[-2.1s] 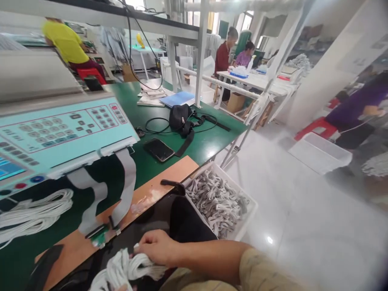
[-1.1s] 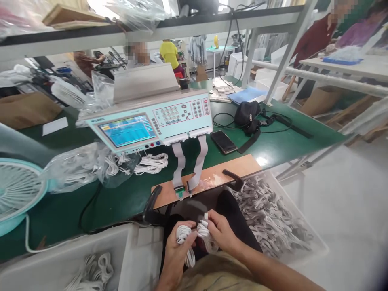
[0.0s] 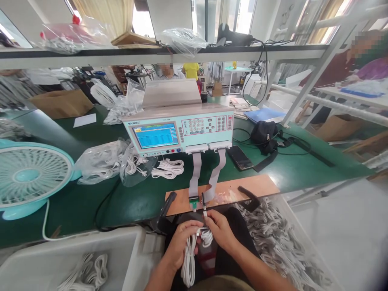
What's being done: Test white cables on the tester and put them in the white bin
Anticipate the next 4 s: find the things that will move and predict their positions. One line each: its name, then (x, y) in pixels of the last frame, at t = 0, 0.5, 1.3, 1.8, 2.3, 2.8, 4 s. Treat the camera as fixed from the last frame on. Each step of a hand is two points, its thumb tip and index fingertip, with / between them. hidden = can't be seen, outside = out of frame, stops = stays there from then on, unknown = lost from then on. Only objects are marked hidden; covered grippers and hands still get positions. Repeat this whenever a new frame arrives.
coiled white cable: (207, 238) (210, 233) (205, 233) (203, 234) (203, 233) (215, 253) hidden
coiled white cable: (189, 260) (191, 257) (194, 250) (196, 251) (196, 247) (208, 274) (212, 247)
left hand: (199, 227)/(202, 225) (201, 221)/(202, 225) (197, 215)/(199, 223) (197, 215)/(199, 222) (197, 213)/(197, 222) (210, 226)/(208, 235) (211, 237)/(211, 237)
right hand: (206, 217)/(204, 221) (204, 215)/(202, 218) (203, 213)/(201, 218) (202, 214)/(200, 217) (203, 214)/(201, 217) (210, 227)/(213, 234) (215, 230)/(216, 235)

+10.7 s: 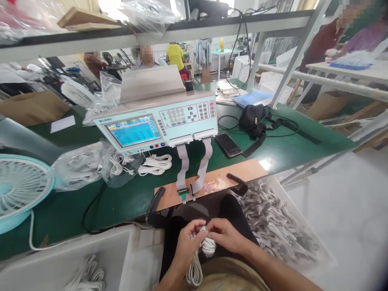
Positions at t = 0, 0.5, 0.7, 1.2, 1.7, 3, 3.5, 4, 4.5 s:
coiled white cable: (208, 245) (195, 219) (195, 219) (196, 220) (194, 222) hidden hidden hidden hidden
coiled white cable: (194, 267) (186, 246) (183, 246) (180, 242) (181, 244) (210, 250) (216, 253) (195, 233) (194, 220)
left hand: (207, 230)/(205, 226) (189, 210)/(191, 212) (189, 210)/(191, 214) (185, 207)/(186, 216) (185, 206)/(188, 214) (212, 212)/(210, 221) (213, 219)/(213, 221) (196, 220)/(193, 224) (187, 219)/(189, 210)
right hand: (207, 234)/(208, 235) (194, 205)/(196, 210) (194, 205)/(196, 210) (191, 202)/(195, 208) (188, 203)/(189, 207) unknown

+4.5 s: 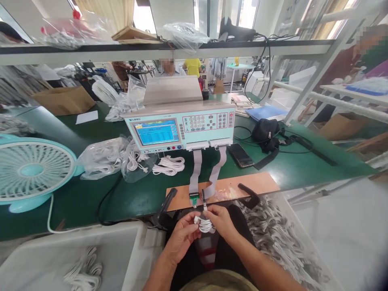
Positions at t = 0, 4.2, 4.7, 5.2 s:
coiled white cable: hidden (228, 262) (218, 252) (224, 256)
coiled white cable: hidden (217, 239) (210, 236) (203, 238)
left hand: (199, 224)/(200, 215) (222, 239)/(215, 228) (221, 238)/(212, 228) unknown
right hand: (204, 212)/(205, 217) (274, 213)/(274, 215) (226, 251)/(226, 246) (224, 245)/(221, 248)

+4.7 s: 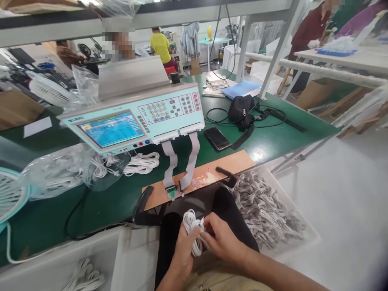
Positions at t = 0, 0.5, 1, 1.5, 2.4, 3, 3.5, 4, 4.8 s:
coiled white cable: (197, 236) (203, 238) (191, 237) (185, 223) (185, 214) (183, 215) (182, 215) (183, 214) (185, 223)
coiled white cable: (189, 223) (181, 227) (173, 232) (168, 221) (166, 217) (165, 214) (163, 213) (164, 212) (187, 220)
right hand: (205, 233)/(205, 228) (202, 229)/(200, 232) (188, 227)/(188, 227) (181, 212)/(183, 213) (179, 201)/(183, 204) (179, 203)/(181, 204) (180, 203)/(179, 203) (178, 200)/(176, 202) (182, 209)/(187, 210)

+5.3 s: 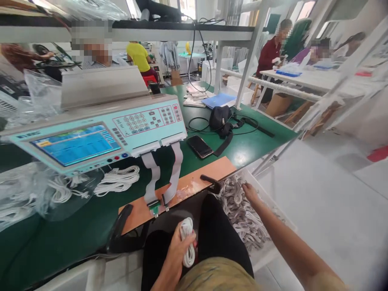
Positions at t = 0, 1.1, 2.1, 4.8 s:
coiled white cable: (187, 241) (173, 247) (167, 231) hidden
left hand: (195, 234)/(189, 225) (168, 234)/(171, 237) (159, 224)/(163, 227) outside

